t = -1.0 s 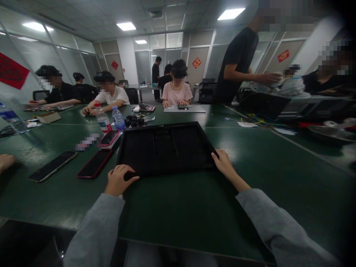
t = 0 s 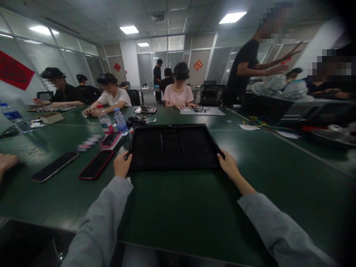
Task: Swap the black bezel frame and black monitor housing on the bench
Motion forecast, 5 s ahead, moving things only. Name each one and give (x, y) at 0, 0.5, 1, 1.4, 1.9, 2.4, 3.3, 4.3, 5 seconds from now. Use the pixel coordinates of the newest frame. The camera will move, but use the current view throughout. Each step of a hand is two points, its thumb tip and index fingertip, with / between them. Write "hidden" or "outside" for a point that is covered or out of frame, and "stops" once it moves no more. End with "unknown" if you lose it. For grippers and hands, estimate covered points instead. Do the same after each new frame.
left hand: (130, 155)/(128, 151) (130, 153)/(128, 151) (130, 153)/(127, 151) (130, 153)/(127, 151) (130, 154)/(127, 151) (130, 153)/(127, 151) (167, 160)/(168, 152) (130, 150)/(128, 148) (131, 151)/(128, 149)
right hand: (218, 153)/(216, 149) (215, 153)/(214, 148) (215, 153)/(214, 149) (215, 153)/(214, 148) (215, 153)/(214, 149) (215, 153)/(215, 149) (180, 159)/(179, 151) (214, 151)/(215, 143) (215, 152)/(216, 144)

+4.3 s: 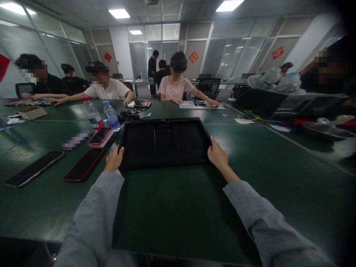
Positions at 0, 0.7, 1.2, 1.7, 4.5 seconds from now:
left hand: (122, 147)/(120, 145) (123, 148)/(121, 146) (122, 150)/(120, 147) (122, 128)/(118, 125) (120, 149)/(123, 150)
right hand: (211, 146)/(212, 137) (212, 146)/(213, 138) (213, 147)/(214, 140) (208, 129)/(209, 125) unknown

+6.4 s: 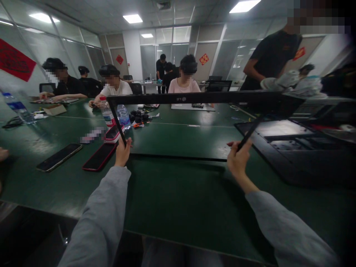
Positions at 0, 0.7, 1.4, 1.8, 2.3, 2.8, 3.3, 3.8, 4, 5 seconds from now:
black bezel frame: (181, 130) (176, 129) (173, 141) (173, 144) (173, 143) (174, 143) (173, 145) (173, 144) (173, 144) (178, 129)
left hand: (131, 139)/(127, 135) (130, 139)/(127, 136) (134, 147)/(132, 147) (134, 149)/(133, 149) (134, 147)/(132, 146) (134, 148)/(133, 147) (134, 148)/(133, 148) (134, 148)/(132, 147) (134, 148)/(133, 147) (130, 139)/(126, 135)
right hand: (234, 144)/(244, 134) (218, 145)/(220, 141) (219, 151)/(217, 150) (218, 152)/(217, 148) (218, 152)/(218, 148) (219, 152)/(218, 148) (218, 153)/(217, 149) (219, 153)/(218, 148) (218, 153)/(218, 149) (231, 144)/(234, 137)

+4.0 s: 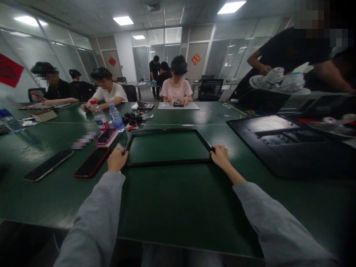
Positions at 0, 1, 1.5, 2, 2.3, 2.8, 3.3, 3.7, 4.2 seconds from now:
black bezel frame: (167, 145) (170, 130) (171, 130) (173, 130) (173, 131) (172, 131) (171, 138) (172, 142) (170, 144)
left hand: (128, 151)/(127, 150) (122, 143)/(118, 139) (125, 144)/(121, 140) (126, 145)/(123, 138) (127, 145)/(123, 139) (128, 145)/(124, 139) (129, 148)/(127, 143) (131, 151)/(132, 146) (142, 157)/(141, 153)
right hand: (212, 151)/(212, 147) (222, 142)/(225, 135) (225, 142)/(226, 134) (225, 142)/(227, 134) (225, 142)/(227, 134) (224, 143)/(226, 134) (218, 146)/(218, 139) (215, 149)/(216, 144) unknown

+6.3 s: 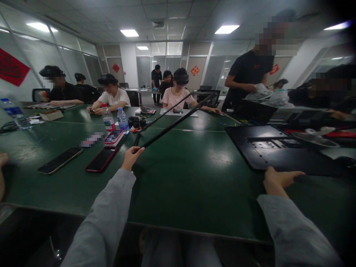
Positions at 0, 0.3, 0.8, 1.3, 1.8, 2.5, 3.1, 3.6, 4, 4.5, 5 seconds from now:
black bezel frame: (171, 119) (170, 118) (170, 116) (176, 128) (177, 136) (176, 141) (175, 142) (173, 143) stops
black monitor housing: hidden (268, 148) (204, 141) (176, 141) stops
left hand: (144, 149)/(141, 149) (144, 148)/(140, 148) (143, 147)/(140, 147) (145, 150)/(140, 148) (150, 156)/(146, 152) (150, 157)/(147, 154) (139, 148)/(136, 143) (136, 148)/(133, 147) (137, 147)/(133, 146) (150, 147)/(149, 141) (155, 150)/(153, 143)

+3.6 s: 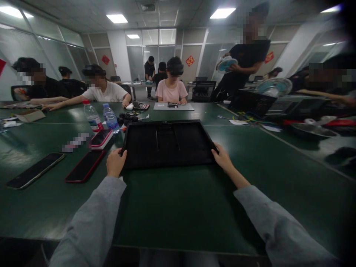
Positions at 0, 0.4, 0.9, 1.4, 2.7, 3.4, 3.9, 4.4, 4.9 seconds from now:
left hand: (126, 150)/(123, 149) (126, 150)/(123, 148) (141, 150)/(140, 142) (147, 152)/(144, 143) (127, 147)/(124, 146) stops
right hand: (212, 150)/(211, 142) (213, 148)/(213, 143) (189, 151)/(191, 139) (176, 154)/(174, 143) (211, 147)/(213, 142) stops

